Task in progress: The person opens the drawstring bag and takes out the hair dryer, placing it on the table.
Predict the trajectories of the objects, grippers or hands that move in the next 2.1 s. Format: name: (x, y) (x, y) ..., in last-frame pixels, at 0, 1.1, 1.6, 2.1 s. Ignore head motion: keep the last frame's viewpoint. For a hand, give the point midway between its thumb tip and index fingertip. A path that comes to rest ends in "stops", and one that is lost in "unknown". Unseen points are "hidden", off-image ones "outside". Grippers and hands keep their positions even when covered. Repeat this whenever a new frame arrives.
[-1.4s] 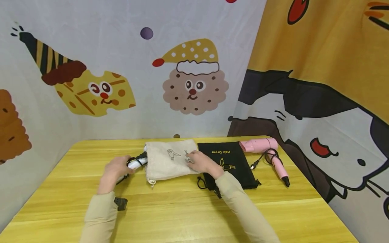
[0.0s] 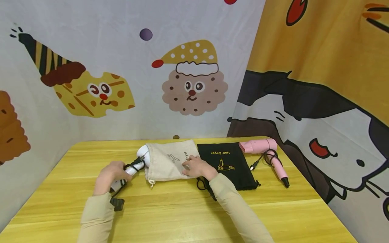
white hair dryer: (137, 161) (125, 160) (120, 159) (114, 159)
left hand: (126, 178) (114, 179) (109, 179) (105, 179)

